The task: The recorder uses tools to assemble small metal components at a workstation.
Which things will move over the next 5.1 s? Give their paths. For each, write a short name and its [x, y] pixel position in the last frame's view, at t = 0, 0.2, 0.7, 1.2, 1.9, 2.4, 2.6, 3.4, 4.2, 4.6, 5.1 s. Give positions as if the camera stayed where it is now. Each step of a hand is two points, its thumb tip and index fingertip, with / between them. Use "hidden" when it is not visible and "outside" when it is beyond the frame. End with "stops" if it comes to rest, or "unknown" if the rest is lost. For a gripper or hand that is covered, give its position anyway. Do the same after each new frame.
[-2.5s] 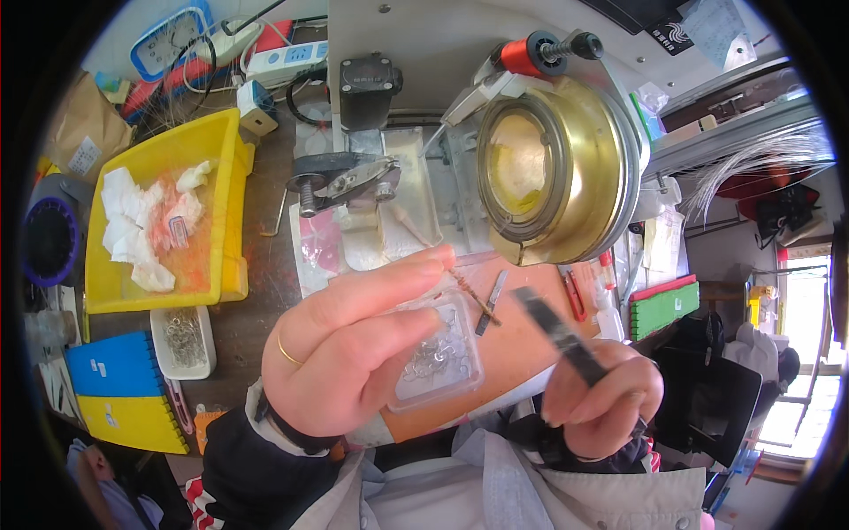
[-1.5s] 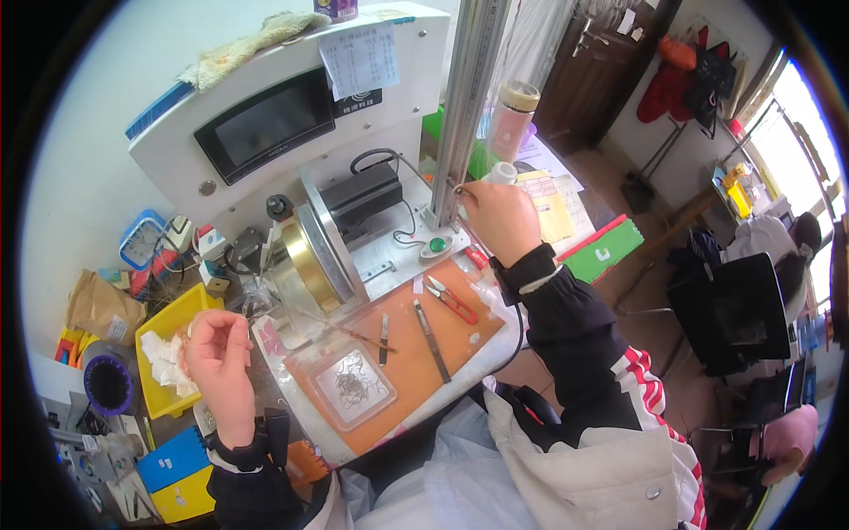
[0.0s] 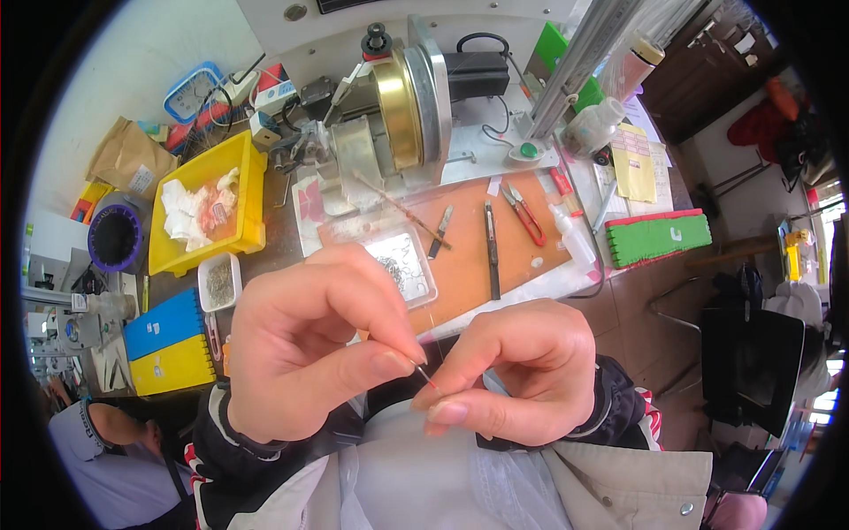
fishing hook with clear line: [424, 375] [418, 369] [709, 390] [745, 385] hidden hidden hidden hidden hidden hidden hidden
yellow sheet of label stickers: [633, 164] [633, 164] [633, 164] [633, 164] [633, 164] [633, 164] [633, 164] [633, 164] [633, 164] [633, 164] [651, 159]
left hand: [410, 372]/[396, 356] [413, 365]/[406, 349] [477, 283]/[499, 218] [455, 191]/[469, 178] [601, 269]/[629, 240] [597, 272]/[620, 246] [598, 272]/[620, 247] [599, 274]/[626, 246] [513, 325]/[529, 294] [508, 339]/[522, 311] [490, 332]/[503, 301]
right hand: [438, 410]/[433, 405] [448, 402]/[437, 371] [678, 437]/[669, 429] [761, 410]/[764, 401] [722, 290]/[718, 288] [682, 253]/[676, 253] [679, 251]/[675, 253] [700, 261]/[703, 256] [633, 244]/[637, 230] [642, 171]/[661, 159] [662, 161]/[661, 165]

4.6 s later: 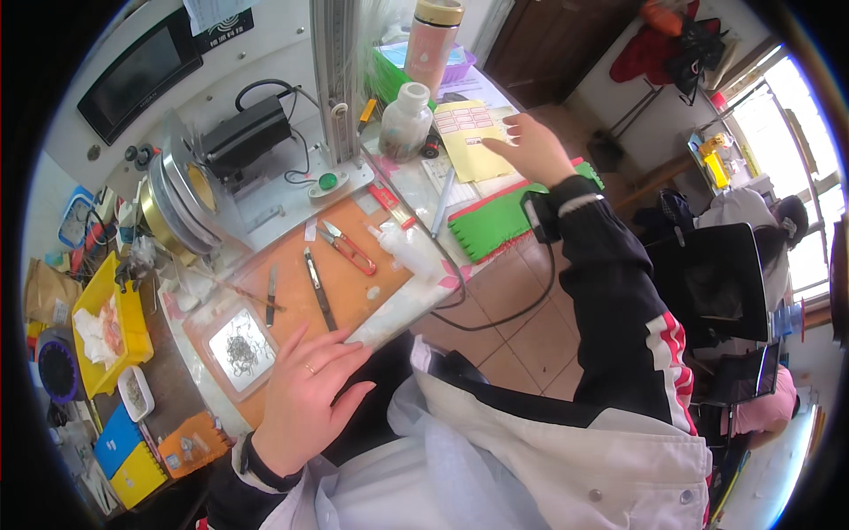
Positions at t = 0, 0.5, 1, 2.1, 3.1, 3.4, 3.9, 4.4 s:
green notched foam board: [517, 215] [517, 215] [517, 215] [532, 207] [549, 227] [545, 229] [544, 224] [532, 204]
yellow sheet of label stickers: [474, 140] [496, 127] [364, 288] [338, 303] stops
left hand: [365, 386]/[364, 355] [344, 383]/[340, 350] outside outside/[385, 510] [353, 427]/[360, 399] [341, 407]/[337, 392] [339, 397]/[337, 386] [345, 393]/[346, 342]
right hand: [487, 144]/[511, 122] [511, 125]/[515, 129] [403, 290]/[406, 278] [487, 266]/[466, 216] [525, 287]/[498, 247] [527, 283]/[501, 244] [527, 282]/[499, 241] [507, 257]/[483, 217]

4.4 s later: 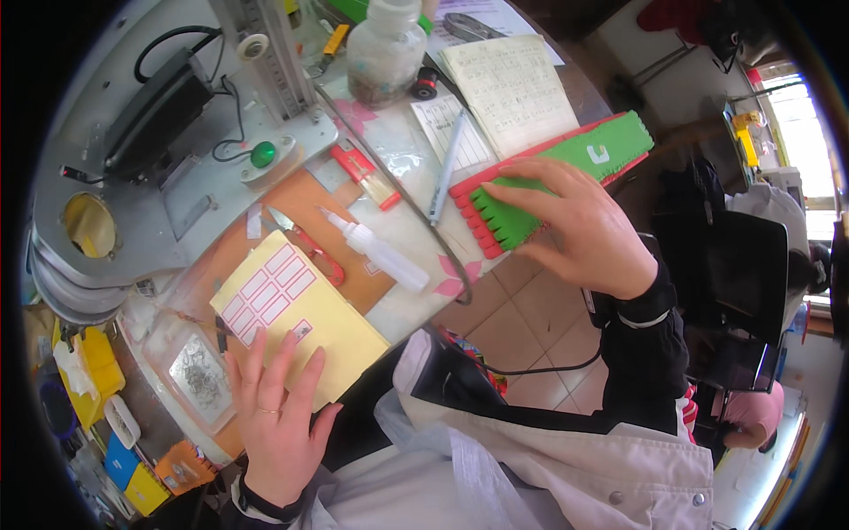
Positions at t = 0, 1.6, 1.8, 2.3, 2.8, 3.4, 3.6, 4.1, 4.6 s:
green notched foam board: [568, 172] [544, 182] stops
yellow sheet of label stickers: [300, 322] [326, 339] [318, 345] stops
light blue pen: [448, 166] [375, 320] [388, 329] [416, 335] [408, 340] [396, 342] [399, 341] [406, 340] [406, 338]
left hand: [326, 411]/[318, 361] [338, 391]/[351, 357] [342, 396]/[351, 367] [346, 389]/[358, 358] stops
right hand: [528, 245]/[500, 189] [410, 276]/[357, 264] [356, 307]/[343, 303] [371, 305]/[386, 309] [361, 303]/[382, 319] [354, 305]/[375, 320] [355, 306]/[375, 321] [360, 304]/[383, 322] [360, 300]/[383, 318]

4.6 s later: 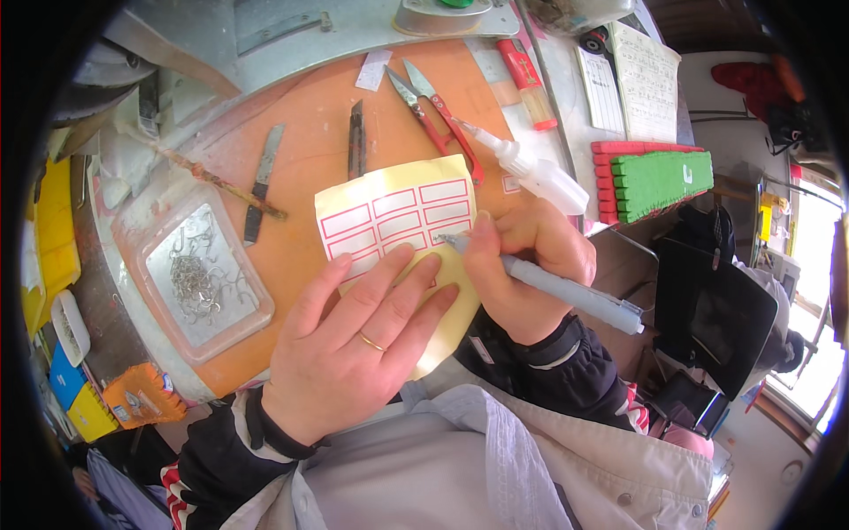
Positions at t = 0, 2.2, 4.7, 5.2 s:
light blue pen: [544, 281] [556, 272] [564, 274] [566, 274]
right hand: [476, 219]/[502, 249] [489, 217]/[514, 246] [490, 221]/[524, 243] [504, 211]/[524, 246]

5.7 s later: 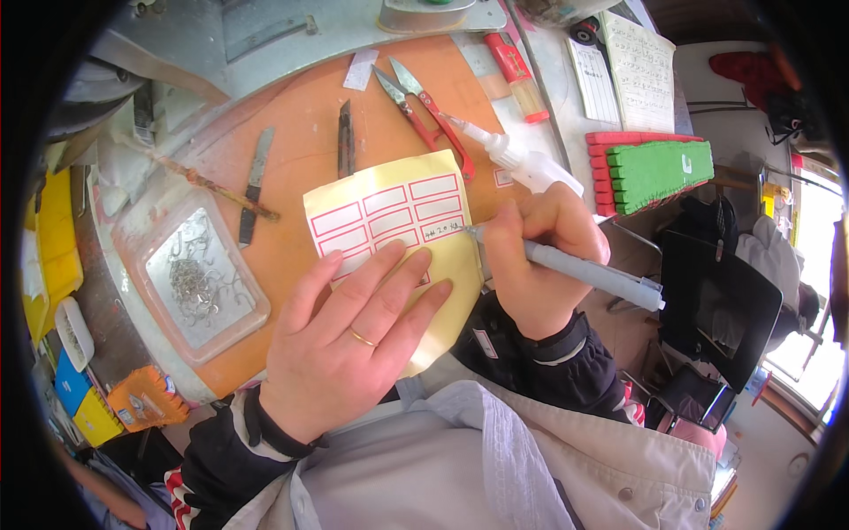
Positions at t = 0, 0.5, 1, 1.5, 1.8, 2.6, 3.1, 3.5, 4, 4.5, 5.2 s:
yellow sheet of label stickers: [394, 254] [394, 254] [395, 297] [350, 332] [322, 337] [304, 314] [434, 105] [466, 97] stops
light blue pen: [566, 265] [567, 261] [643, 303] [565, 398] [543, 428] [444, 442] [651, 260] [572, 391] [595, 328] [719, 213] [678, 180]
red-bordered white label sticker: [442, 229] [442, 229] [438, 259] [428, 313] [400, 325] [397, 421] [418, 376] [440, 327] [530, 274] [645, 169] [635, 161]
left hand: [394, 328]/[433, 287] [394, 328]/[432, 286] [385, 346]/[423, 337] [338, 380]/[371, 386] [281, 442]/[294, 475] [329, 414]/[367, 430] [153, 404]/[130, 444] [361, 355]/[399, 386] [470, 303]/[506, 296] [590, 243]/[627, 205] [575, 201]/[623, 161]
right hand: [499, 204]/[521, 238] [496, 203]/[523, 240] [600, 191]/[579, 138] [449, 344]/[455, 316] [433, 350]/[443, 338] [399, 392]/[409, 394] [540, 127]/[582, 61] [444, 358]/[506, 319] [539, 268]/[570, 240] [665, 167]/[667, 150] [642, 158]/[641, 137]

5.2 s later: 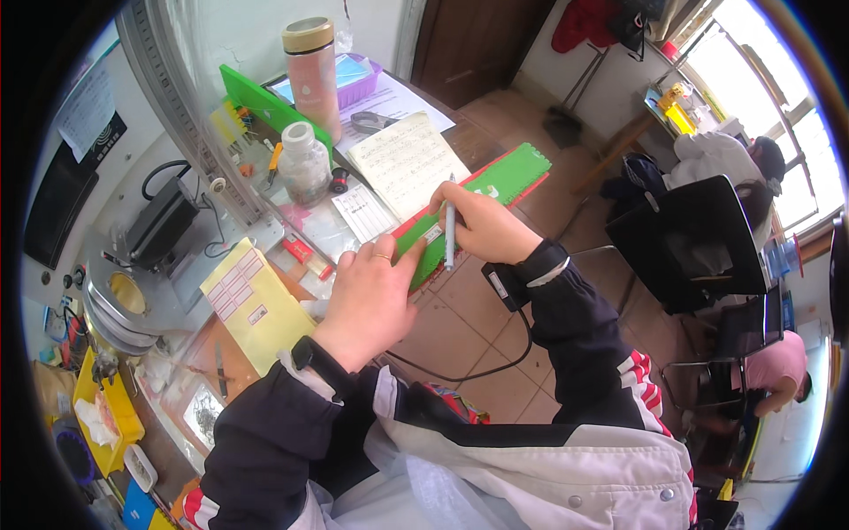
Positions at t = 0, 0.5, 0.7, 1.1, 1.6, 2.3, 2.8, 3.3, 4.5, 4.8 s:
green notched foam board: [471, 205] [471, 205] [471, 205] [471, 205] [468, 209] [492, 284] [459, 370] [414, 481] hidden hidden
light blue pen: [450, 225] [462, 220] [462, 221] [425, 187] [339, 209] [339, 209] [339, 209] [339, 209] [339, 209] hidden
red-bordered white label sticker: [431, 235] [430, 235] [430, 235] [430, 235] [434, 231] [409, 319] [364, 404] [329, 481] hidden hidden
left hand: [403, 296]/[419, 243] [403, 296]/[423, 242] [403, 295]/[423, 241] [402, 300]/[406, 244] [413, 286]/[399, 238] [338, 400]/[284, 329] [305, 485]/[214, 446] [266, 529]/outside unknown
right hand: [454, 220]/[439, 207] [449, 223]/[465, 202] [451, 227]/[464, 206] [433, 187]/[426, 158] [500, 186]/[516, 157] [673, 228]/[640, 201] [707, 267]/[680, 214] [734, 318]/[716, 268] unknown

